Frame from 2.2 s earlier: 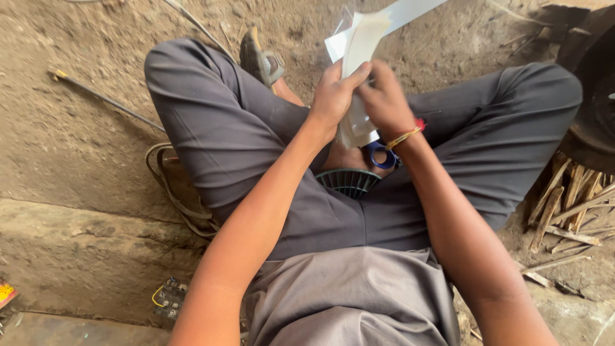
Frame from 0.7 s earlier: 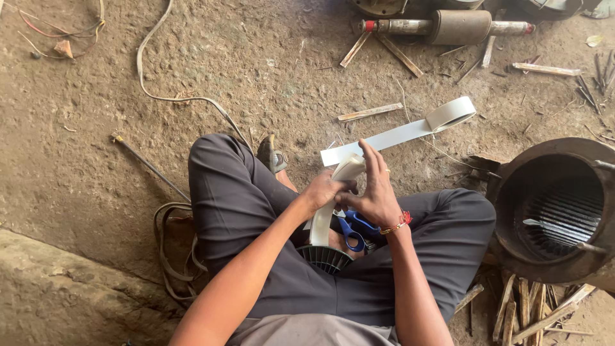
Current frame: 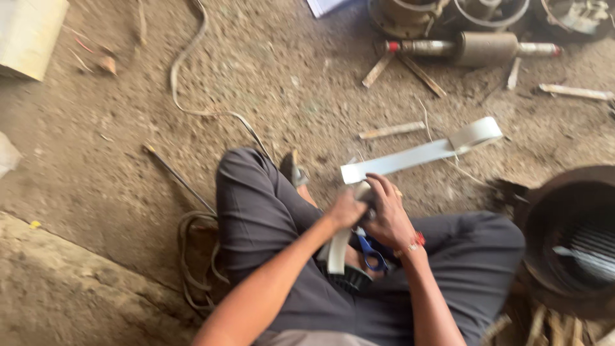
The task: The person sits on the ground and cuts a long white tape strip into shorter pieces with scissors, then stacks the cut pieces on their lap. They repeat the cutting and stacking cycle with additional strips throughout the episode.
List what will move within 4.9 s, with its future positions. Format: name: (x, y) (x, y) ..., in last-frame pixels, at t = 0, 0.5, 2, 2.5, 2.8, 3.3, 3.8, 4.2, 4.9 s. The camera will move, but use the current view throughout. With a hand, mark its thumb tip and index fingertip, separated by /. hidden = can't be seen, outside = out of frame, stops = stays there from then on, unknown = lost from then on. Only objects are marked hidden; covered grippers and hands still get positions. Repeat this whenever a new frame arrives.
stack of cut white strips: (346, 223) (352, 225) (326, 194) (325, 193) (326, 191) (328, 193) (325, 190) (334, 184) (321, 188)
left hand: (367, 203)/(369, 202) (378, 201)/(377, 204) (318, 152)/(325, 168) (322, 151)/(325, 168) (316, 149)/(321, 171) (329, 152)/(324, 177) (329, 153)/(326, 173) (343, 158)/(338, 176) (322, 150)/(320, 170)
right hand: (363, 218)/(366, 179) (361, 220)/(369, 173) (333, 217)/(330, 213) (330, 218)/(336, 220) (335, 214)/(329, 207) (333, 223)/(348, 211) (332, 224)/(341, 217) (328, 223)/(339, 220) (324, 224)/(331, 220)

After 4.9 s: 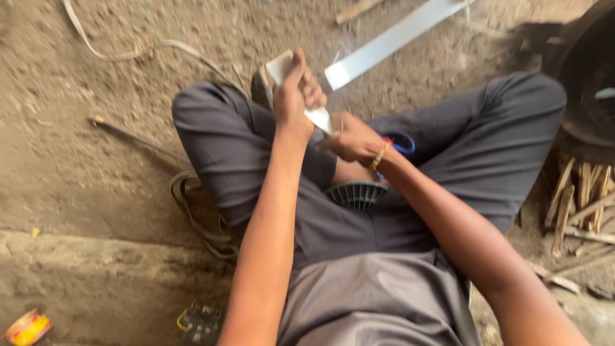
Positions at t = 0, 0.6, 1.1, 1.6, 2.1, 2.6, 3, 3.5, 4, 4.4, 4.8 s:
stack of cut white strips: (307, 104) (351, 92) (323, 99) (334, 90) (329, 95) (327, 108) (351, 109) (371, 102) (369, 105) (342, 116) (320, 100)
left hand: (294, 55)/(300, 82) (341, 57)/(331, 79) (312, 43)/(323, 66) (320, 37)/(328, 55) (306, 38)/(325, 59) (315, 49)/(311, 69) (360, 77)/(354, 84) (379, 83)/(372, 106) (377, 85)/(366, 123) (335, 55)/(353, 97) (299, 41)/(306, 55)
right hand: (323, 143)/(329, 135) (332, 144)/(339, 141) (350, 131)/(344, 108) (343, 127)/(350, 110) (347, 108)/(333, 109) (335, 132)/(329, 110) (377, 108)/(366, 103) (362, 106)/(381, 44) (360, 106)/(373, 49) (347, 140)/(354, 58) (348, 142)/(349, 59)

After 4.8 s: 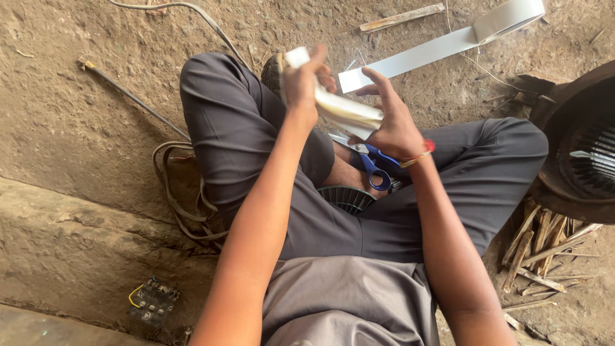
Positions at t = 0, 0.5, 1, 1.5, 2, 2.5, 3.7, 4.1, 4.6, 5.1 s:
stack of cut white strips: (329, 101) (329, 93) (342, 95) (332, 92) (343, 100) (370, 93) (374, 95) (373, 95) (368, 94) (335, 85)
left hand: (321, 39)/(324, 55) (316, 38)/(334, 40) (326, 56)/(329, 58) (324, 46)/(328, 53) (341, 50)/(356, 49) (355, 76)/(361, 79) (365, 86)/(366, 78) (367, 91)/(364, 78) (360, 90)/(360, 78) (329, 79)/(326, 78)
right hand: (347, 147)/(366, 69) (343, 126)/(336, 121) (348, 118)/(349, 111) (350, 117)/(344, 107) (350, 114)/(355, 89) (365, 102)/(365, 90) (378, 102)/(383, 93) (379, 100)/(381, 93) (381, 98)/(384, 95) (384, 91)/(387, 90)

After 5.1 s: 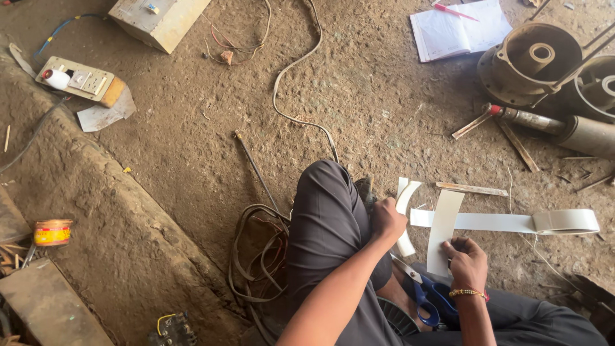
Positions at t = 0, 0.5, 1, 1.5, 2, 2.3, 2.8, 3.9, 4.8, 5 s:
stack of cut white strips: (402, 216) (403, 214) (407, 206) (411, 201) (411, 198) stops
single cut white strip: (443, 232) (444, 228) (444, 231) (440, 237) (438, 243) (431, 247) (416, 252) (417, 249) (456, 252) (511, 243)
blue-handled scissors: (426, 291) (426, 291) (426, 291) (426, 291) (426, 291) (426, 291) (426, 291) (424, 306) (449, 298) (475, 285)
left hand: (398, 209)/(396, 208) (400, 205)/(397, 202) (406, 198)/(405, 194) (407, 195)/(408, 192) (406, 194)/(404, 193) (405, 193)/(404, 193) (406, 196)/(399, 187) (417, 205)/(407, 202) (416, 201)/(404, 198) (423, 209)/(417, 203)
right hand: (443, 238)/(446, 238) (446, 236)/(449, 235) (448, 239)/(450, 237) (446, 245)/(449, 243) (444, 250)/(447, 249) (437, 254)/(439, 251) (414, 259)/(414, 256) (408, 261)/(410, 259) (452, 270)/(454, 271) (490, 259)/(487, 261)

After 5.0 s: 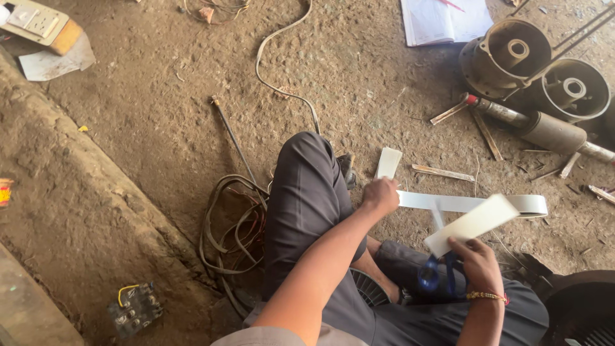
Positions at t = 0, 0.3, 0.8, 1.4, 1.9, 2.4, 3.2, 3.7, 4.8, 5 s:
single cut white strip: (471, 225) (473, 230) (472, 229) (535, 258) (550, 279) (544, 267) (416, 223) (409, 225) (400, 188) (400, 192)
white tape roll with long unrolled strip: (479, 205) (479, 205) (484, 205) (498, 206) hidden hidden (516, 173) (529, 169) (519, 168) (518, 168)
blue-handled scissors: (441, 259) (437, 254) (437, 249) (477, 251) (487, 276) (487, 253) (405, 267) (401, 259) (388, 278) (394, 277)
left hand: (397, 190)/(391, 184) (408, 218)/(415, 184) (417, 199)/(419, 191) (468, 197)/(468, 192) unknown
right hand: (452, 239)/(448, 240) (451, 240)/(446, 240) (449, 238)/(443, 241) (499, 241)/(495, 239) (512, 249)/(507, 241) (509, 244)/(502, 238) (414, 239)/(409, 240) (408, 235)/(399, 239) (394, 284)/(383, 272) (398, 276)/(391, 267)

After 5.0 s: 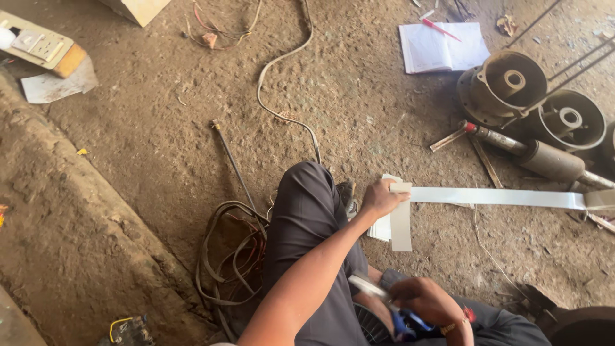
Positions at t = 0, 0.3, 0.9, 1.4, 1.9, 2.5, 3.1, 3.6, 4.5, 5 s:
single cut white strip: (401, 217) (399, 220) (408, 239) (452, 236) (444, 238) (437, 235) (444, 232) (442, 228) (435, 227) (435, 226)
white tape roll with long unrolled strip: (519, 197) (519, 197) (510, 196) (507, 196) (511, 197) (510, 198) (509, 199) (499, 198) (519, 199) (518, 199)
left hand: (411, 195)/(405, 190) (414, 197)/(402, 188) (425, 217)/(414, 214) (420, 221)/(420, 229) (411, 239)/(403, 229) (409, 256)/(408, 257) (409, 253)/(405, 253) (410, 247)/(406, 244) (400, 244)/(399, 241) (402, 246)/(399, 243)
right hand: (400, 305)/(393, 295) (403, 301)/(400, 293) (424, 254)/(426, 248) (438, 252)/(436, 250) (428, 250)/(431, 247) (423, 249)/(426, 247) (423, 251)/(421, 251) (421, 253)/(421, 254) (414, 254)/(417, 253) (416, 255)/(417, 254)

